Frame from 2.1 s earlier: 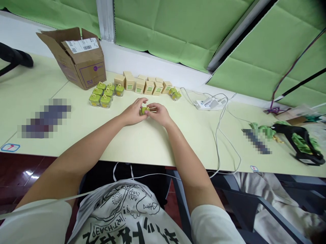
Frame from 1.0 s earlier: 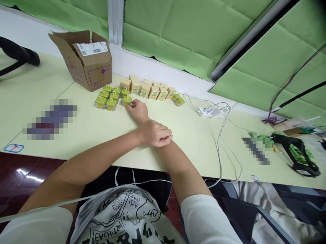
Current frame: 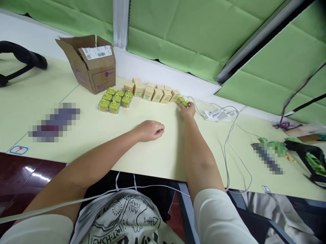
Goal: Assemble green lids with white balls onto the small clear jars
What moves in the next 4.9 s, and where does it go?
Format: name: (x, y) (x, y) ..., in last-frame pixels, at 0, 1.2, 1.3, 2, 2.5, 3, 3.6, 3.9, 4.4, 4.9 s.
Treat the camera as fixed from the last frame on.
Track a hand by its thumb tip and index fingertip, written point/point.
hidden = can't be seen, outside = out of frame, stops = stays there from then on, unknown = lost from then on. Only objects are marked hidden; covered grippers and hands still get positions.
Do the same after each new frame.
green lid with ring handle: (184, 103) (165, 111) (157, 114) (154, 115) (168, 113) (163, 112) (161, 112) (159, 112) (158, 114) hidden
small clear jar: (183, 106) (162, 114) (154, 119) (151, 119) (148, 113) hidden hidden hidden hidden (137, 111)
white ball: hidden hidden hidden hidden (163, 113) (158, 112) (155, 114) stops
left hand: (161, 131)/(160, 135) (158, 123)/(157, 111) (159, 124)/(154, 107) (154, 122)/(151, 118) (149, 117)/(147, 108) (158, 116)/(158, 106) (154, 116)/(159, 109) (153, 117)/(159, 111) (154, 117)/(158, 114) (153, 117)/(157, 114)
right hand: (181, 105)/(187, 101) (169, 106)/(168, 107) (159, 107)/(160, 110) (158, 109)/(159, 113) (168, 111)/(167, 111) (165, 110)/(164, 110) (156, 111)/(159, 109) (155, 112)/(157, 109) (155, 113)/(156, 111) (156, 113)/(154, 111)

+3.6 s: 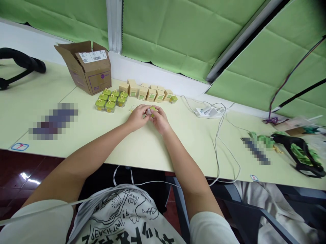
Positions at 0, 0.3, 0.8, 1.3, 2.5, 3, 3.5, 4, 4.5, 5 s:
left hand: (148, 114)/(153, 108) (147, 116)/(152, 109) (148, 115)/(152, 112) (147, 116)/(151, 113) (148, 110)/(146, 108) (147, 118)/(148, 115) (145, 116)/(148, 112) (142, 116)/(147, 113) (139, 117)/(146, 113) (140, 118)/(146, 114)

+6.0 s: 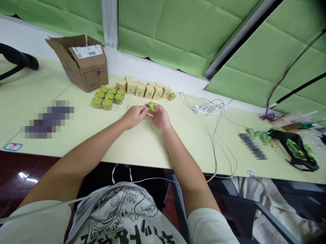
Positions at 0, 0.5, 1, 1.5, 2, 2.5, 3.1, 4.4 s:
left hand: (148, 110)/(145, 117) (148, 108)/(148, 113) (146, 108)/(148, 112) (147, 108)/(145, 113) (146, 105)/(143, 113) (144, 104)/(141, 112) (149, 108)/(146, 110) (153, 107)/(147, 109)
right hand: (154, 105)/(152, 104) (153, 105)/(152, 104) (150, 104)/(151, 105) (150, 104)/(150, 106) (151, 104)/(151, 103) (147, 107)/(147, 107) (148, 105)/(151, 109) (149, 104)/(150, 108)

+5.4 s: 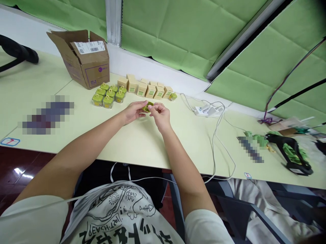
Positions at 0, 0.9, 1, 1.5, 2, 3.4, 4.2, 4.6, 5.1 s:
right hand: (148, 105)/(150, 110) (148, 106)/(148, 109) (148, 106)/(148, 109) (148, 106)/(147, 108) (148, 106)/(147, 108) (148, 106)/(148, 107) (147, 107)/(145, 105) stops

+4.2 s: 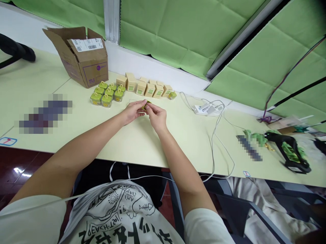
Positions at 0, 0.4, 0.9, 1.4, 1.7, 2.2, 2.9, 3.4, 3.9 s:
green lid with ring handle: (146, 106) (146, 106) (146, 107) (148, 108) (148, 107) (147, 110) (154, 105) (156, 107) (150, 113)
left hand: (150, 99)/(148, 105) (150, 99)/(148, 105) (150, 101)/(149, 105) (151, 101)/(147, 106) (151, 101)/(149, 106) (149, 104)/(148, 109) (151, 103)/(148, 106) (139, 108)/(141, 112) (143, 107)/(145, 108)
right hand: (146, 106)/(144, 104) (146, 106)/(144, 104) (146, 106)/(143, 105) (146, 104)/(153, 109) (146, 105)/(150, 105) (144, 108)/(147, 108) (149, 103)/(151, 104) (156, 106)/(158, 106) (151, 112)/(153, 111)

